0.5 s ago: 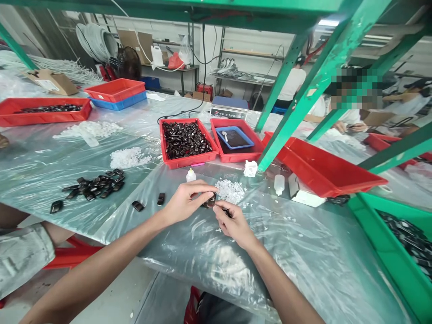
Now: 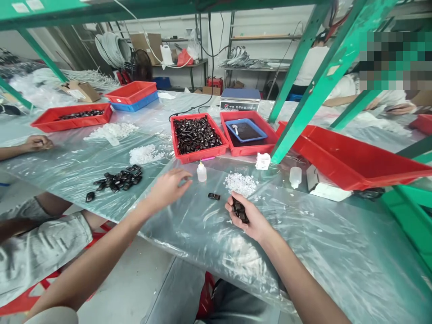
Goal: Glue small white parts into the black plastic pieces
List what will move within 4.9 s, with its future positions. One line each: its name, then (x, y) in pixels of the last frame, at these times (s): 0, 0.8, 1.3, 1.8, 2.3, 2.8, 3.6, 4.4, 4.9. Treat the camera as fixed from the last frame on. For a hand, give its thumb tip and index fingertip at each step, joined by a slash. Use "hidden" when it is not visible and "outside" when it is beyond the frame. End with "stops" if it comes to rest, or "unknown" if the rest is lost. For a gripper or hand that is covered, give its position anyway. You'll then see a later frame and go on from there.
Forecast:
bunch of black plastic pieces: (240, 212) (237, 210) (237, 209) (238, 207) (234, 212) (233, 214) (234, 211) (233, 210) (160, 181)
black plastic piece: (214, 196) (214, 196) (214, 196) (217, 194) (223, 199) hidden hidden hidden hidden
black plastic piece: (181, 190) (192, 191) hidden hidden hidden hidden hidden hidden hidden
black plastic piece: (153, 196) (153, 196) (153, 196) (153, 196) (153, 196) (150, 194) (208, 195) hidden hidden
left hand: (191, 182)/(193, 179) (192, 197)/(198, 185) (221, 200)/(224, 191) (216, 195)/(219, 193) (226, 194)/(227, 198) (160, 194)/(156, 189) (207, 203)/(209, 186) (168, 206)/(172, 206) (170, 213)/(174, 213)
right hand: (231, 191)/(231, 203) (229, 192)/(225, 199) (232, 190)/(229, 197) (228, 192)/(228, 197) (227, 191)/(225, 202) (224, 195)/(225, 204) (229, 190)/(225, 201) (223, 193)/(227, 200) (150, 170)/(155, 175)

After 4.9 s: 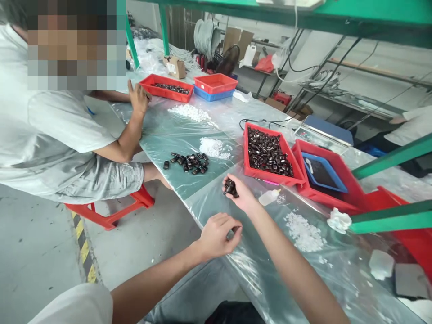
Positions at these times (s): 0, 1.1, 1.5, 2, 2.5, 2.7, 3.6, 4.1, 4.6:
handful of black plastic pieces: hidden hidden hidden hidden (272, 162) (274, 155) (243, 182) (234, 194) (232, 196)
left hand: (239, 228)/(242, 231) (241, 232)/(243, 237) (246, 203)/(245, 201) (282, 178)/(288, 159) (274, 165)/(278, 160) (277, 159)/(282, 154) (256, 193)/(255, 190) (258, 197)/(261, 189) unknown
right hand: (225, 172)/(227, 179) (331, 243)/(320, 239) (369, 265)/(350, 262) (368, 269)/(351, 266) (362, 268)/(345, 266) (369, 269)/(350, 266) (378, 275)/(358, 266) (384, 277)/(361, 266) (377, 273)/(357, 265)

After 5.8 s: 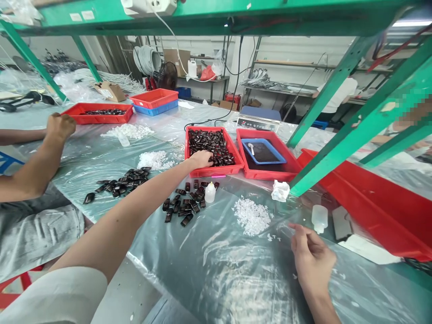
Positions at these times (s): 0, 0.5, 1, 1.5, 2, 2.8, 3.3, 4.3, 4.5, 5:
small glue bottle: (210, 193) (210, 193) (210, 193) (210, 193) (214, 193) (222, 195) (222, 195) (222, 195) (222, 195) (223, 191)
handful of black plastic pieces: (209, 160) (209, 143) (188, 181) (192, 195) hidden hidden hidden hidden hidden hidden
black plastic piece: hidden hidden hidden hidden hidden (207, 191) (217, 187) (234, 232) (243, 225) (276, 211)
left hand: (212, 164)/(212, 159) (219, 139)/(216, 144) (199, 183)/(196, 185) (199, 199)/(203, 188) (214, 199)/(211, 195) (208, 193)/(210, 190) (217, 187)/(219, 185) (234, 230)/(234, 228) (240, 223)/(237, 225) (227, 195)/(224, 181)
right hand: (298, 224)/(290, 228) (299, 224)/(291, 228) (301, 227)/(293, 228) (300, 227)/(290, 226) (301, 227)/(288, 227) (301, 226)/(289, 226) (302, 227)/(290, 225) (237, 237)/(232, 238) (249, 230)/(241, 227) (279, 217)/(272, 212)

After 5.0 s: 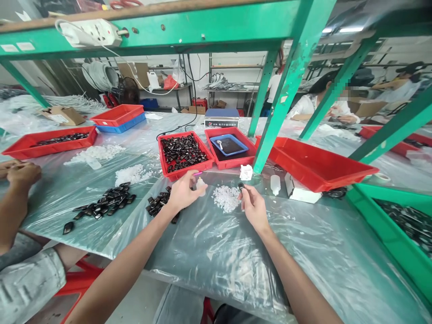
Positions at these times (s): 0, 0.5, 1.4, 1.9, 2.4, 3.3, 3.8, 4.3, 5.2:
small glue bottle: (200, 184) (209, 173) (205, 185) stops
black plastic piece: (241, 186) (238, 189) (234, 193) (233, 195) stops
left hand: (203, 185)/(199, 176) (213, 179)/(211, 174) (201, 175)/(204, 184) (207, 178)/(209, 188) (209, 180)/(208, 188) stops
right hand: (243, 189)/(239, 189) (237, 192)/(237, 189) (233, 197)/(234, 194) (232, 197)/(233, 195) (231, 200)/(228, 195) stops

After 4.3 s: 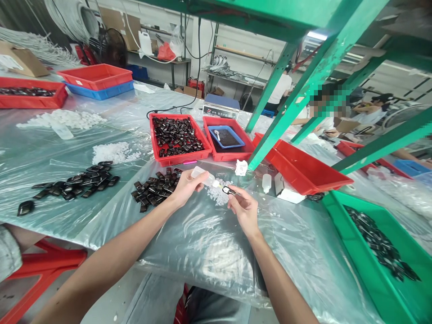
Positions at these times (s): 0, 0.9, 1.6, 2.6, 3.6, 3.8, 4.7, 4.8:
small glue bottle: (204, 176) (204, 177) (203, 176) (180, 157) (175, 154) (176, 154) (187, 160) (190, 163)
black plastic piece: (227, 190) (227, 191) (229, 189) (237, 238) stops
black plastic piece: hidden hidden hidden (211, 209) (204, 193) (215, 192) (231, 188) (226, 186)
left hand: (210, 173)/(205, 181) (210, 173)/(207, 181) (207, 172)/(207, 174) (175, 150)/(183, 154) (169, 147)/(179, 151) (170, 148)/(180, 152) (183, 154)/(190, 158) (188, 156)/(194, 161)
right hand: (229, 194)/(227, 186) (229, 195)/(227, 187) (230, 193)/(229, 186) (200, 207)/(198, 205) (201, 190)/(197, 192) (209, 188)/(208, 193) (233, 186)/(224, 186) (226, 188)/(222, 183)

